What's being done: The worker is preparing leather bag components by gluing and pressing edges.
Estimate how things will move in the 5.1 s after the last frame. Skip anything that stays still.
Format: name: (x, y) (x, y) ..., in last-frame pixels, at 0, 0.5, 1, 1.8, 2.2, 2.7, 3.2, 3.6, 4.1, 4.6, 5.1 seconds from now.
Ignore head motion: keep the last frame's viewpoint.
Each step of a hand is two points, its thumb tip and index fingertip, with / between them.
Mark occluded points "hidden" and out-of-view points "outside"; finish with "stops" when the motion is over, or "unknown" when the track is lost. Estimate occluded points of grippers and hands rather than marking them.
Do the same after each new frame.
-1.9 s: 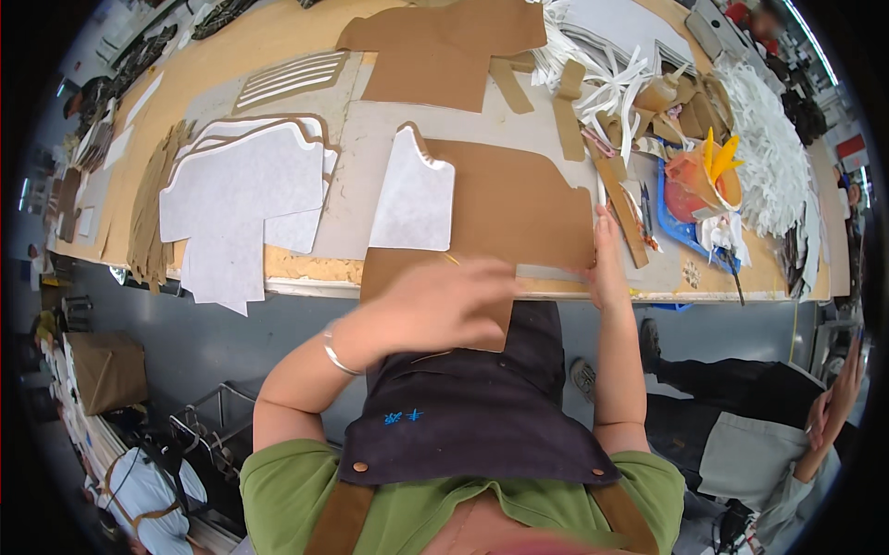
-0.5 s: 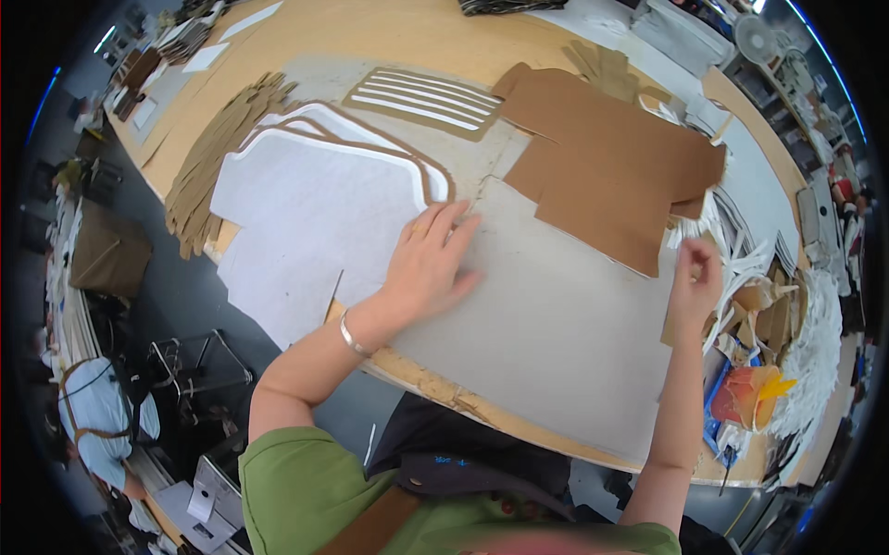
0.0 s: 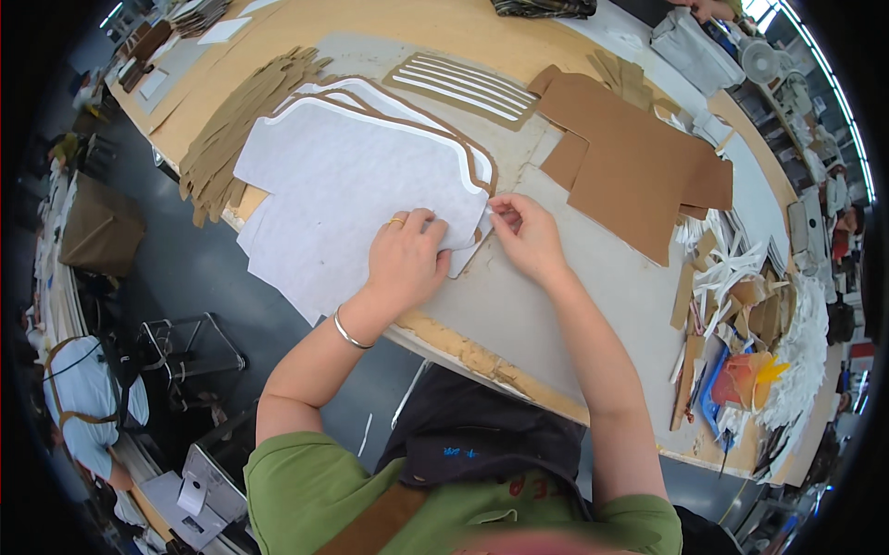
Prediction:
brown leather panel with white backing: (347, 201) (348, 191) (346, 197) (279, 143) (644, 263) (599, 324) (590, 368) (573, 348) (554, 358) (544, 382) (548, 379)
left hand: (443, 256)/(442, 228) (440, 254)/(442, 232) (439, 247)/(443, 228) (260, 15)/(276, 11) (576, 311)/(605, 327) (501, 388)/(540, 382) (552, 467)/(565, 454) (550, 399)/(576, 377) (555, 357)/(569, 343) (608, 376)/(632, 372) (610, 380)/(621, 379)
right hand: (494, 220)/(494, 206) (488, 214)/(491, 204) (470, 230)/(484, 220) (471, 234)/(475, 228) (665, 373)/(671, 368) (687, 372)/(697, 367) (628, 398)/(640, 380) (636, 363)/(644, 349) (574, 445)/(567, 430) (618, 389)/(625, 383) (620, 396)/(626, 393)

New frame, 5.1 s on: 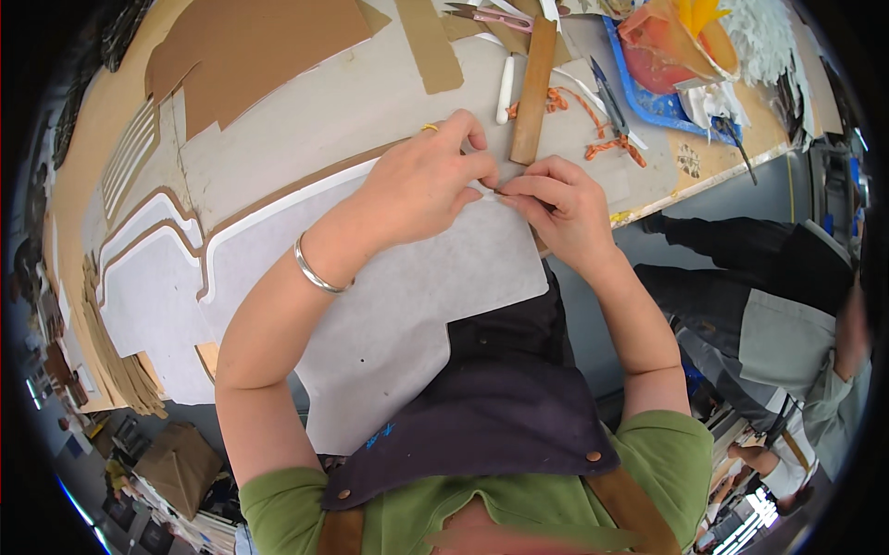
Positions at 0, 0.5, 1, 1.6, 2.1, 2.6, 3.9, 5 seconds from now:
brown leather panel with white backing: (372, 284) (374, 286) (374, 286) (374, 288) (372, 283) (364, 281) (346, 298) (356, 294)
flat wooden folding stick: (533, 90) (533, 90) (533, 90) (533, 90) (533, 90) (533, 90) (625, 113) (586, 228)
left hand: (471, 197)/(481, 185) (446, 180)/(473, 170) (434, 190)/(466, 183) (423, 180)/(468, 169) (434, 191)/(475, 175) (431, 215)/(451, 191) (428, 268)/(435, 267) (477, 291)/(479, 250)
right hand: (506, 201)/(509, 190) (508, 198)/(511, 190) (507, 198)/(510, 189) (511, 198)/(513, 191) (519, 192)/(518, 182) (500, 203)/(480, 172) (608, 93)/(598, 57) (548, 244)/(525, 209)

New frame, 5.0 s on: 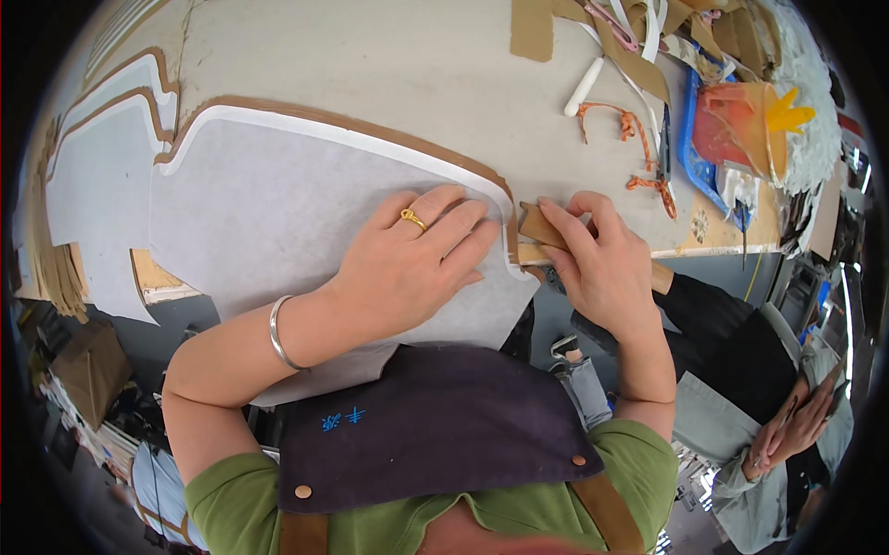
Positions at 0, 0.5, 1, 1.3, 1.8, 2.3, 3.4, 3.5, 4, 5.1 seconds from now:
flat wooden folding stick: (597, 250) (596, 244) (594, 229) (596, 216) (597, 197) (593, 173) (593, 199) (593, 198) (591, 174) (593, 190)
left hand: (467, 272)/(489, 233) (465, 264)/(492, 222) (457, 263)/(490, 216) (457, 261)/(486, 217) (458, 256)/(484, 223) (455, 254)/(481, 225) (455, 259)/(479, 230) stops
right hand: (551, 249)/(545, 207) (556, 250)/(546, 211) (555, 244)/(536, 213) (560, 241)/(537, 208) (563, 233)/(538, 200) (563, 220)/(535, 189) (562, 233)/(540, 207) (563, 231)/(541, 205) (559, 220)/(533, 194) (564, 227)/(543, 202)

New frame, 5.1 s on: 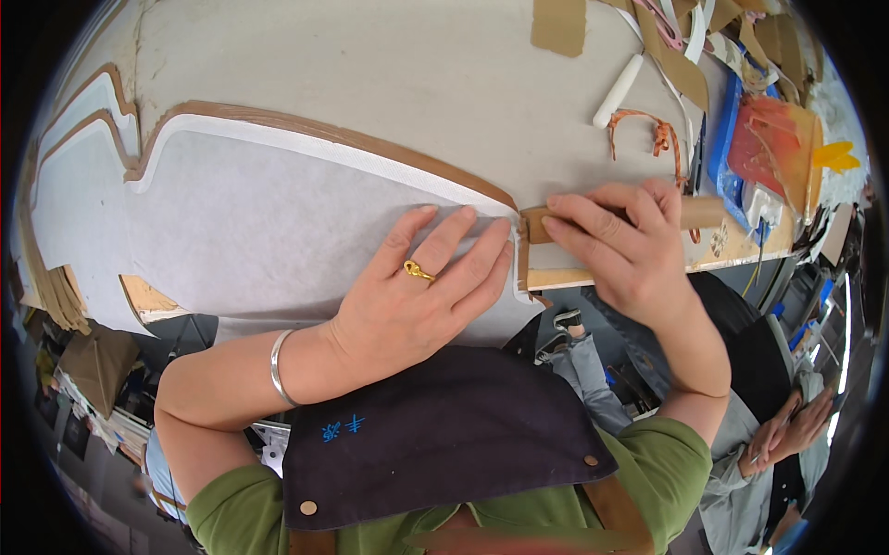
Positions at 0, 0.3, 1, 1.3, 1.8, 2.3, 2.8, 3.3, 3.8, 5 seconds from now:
brown leather panel with white backing: (322, 241) (322, 243) (321, 245) (319, 245) (319, 244) (318, 245) (343, 240) (338, 234) (326, 230) (331, 292)
flat wooden folding stick: (624, 218) (621, 212) (618, 144) (620, 147) (600, 120) (581, 133) (634, 202) (631, 180) (584, 128) (546, 190)
left hand: (464, 279)/(491, 250) (461, 278)/(490, 247) (462, 280)/(490, 249) (461, 278)/(492, 251) (459, 278)/(492, 251) (426, 269)/(448, 218) (461, 269)/(494, 238) (460, 277)/(493, 238) (462, 278)/(492, 239) (377, 235)/(389, 199)
right hand: (585, 245)/(565, 219) (574, 242)/(556, 216) (555, 220)/(533, 196) (566, 223)/(544, 203) (529, 213)/(508, 191) (531, 191)/(499, 175) (597, 236)/(574, 223) (575, 236)/(553, 219) (514, 189)/(490, 169) (488, 222)/(461, 205)

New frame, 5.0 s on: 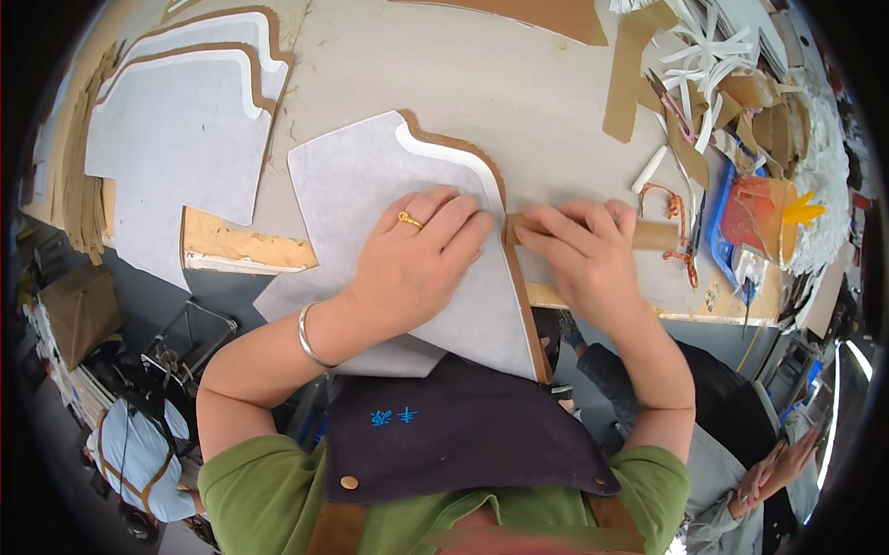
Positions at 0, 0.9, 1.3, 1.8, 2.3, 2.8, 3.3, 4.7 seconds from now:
flat wooden folding stick: (594, 232) (596, 224) (589, 245) (587, 197) (586, 157) (583, 146) (573, 121) (535, 108)
right hand: (549, 252)/(532, 235) (555, 235)/(533, 210) (549, 250)/(529, 228) (542, 208)/(523, 189) (541, 187)/(522, 170) (537, 181)/(518, 166) (527, 168)/(506, 157) (481, 166)/(457, 151)

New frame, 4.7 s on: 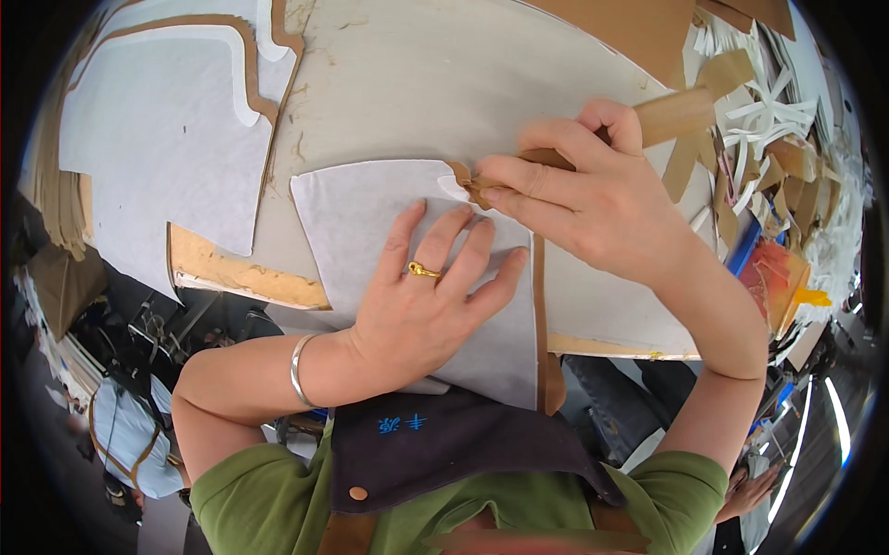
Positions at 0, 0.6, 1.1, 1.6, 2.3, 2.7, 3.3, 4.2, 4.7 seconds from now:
brown leather panel with white backing: (428, 312) (427, 305) (423, 304) (433, 302) (425, 303) (550, 318) (476, 268) (487, 251) (483, 252)
flat wooden folding stick: (594, 147) (578, 168) (658, 151) stops
left hand: (473, 283)/(513, 253) (460, 279)/(495, 250) (419, 169)/(456, 165) (451, 195)/(494, 180) (453, 191)/(486, 169) (434, 183)/(418, 141) (473, 192)/(526, 146) (534, 151)/(579, 128) (533, 148)/(579, 128)
right hand: (526, 210)/(504, 191) (523, 185)/(502, 149) (490, 208)/(483, 182) (530, 262)/(558, 217) (507, 356)/(543, 309) (686, 294)/(712, 237) (531, 312)/(539, 296) (609, 184)/(617, 152) (614, 196)/(611, 158)

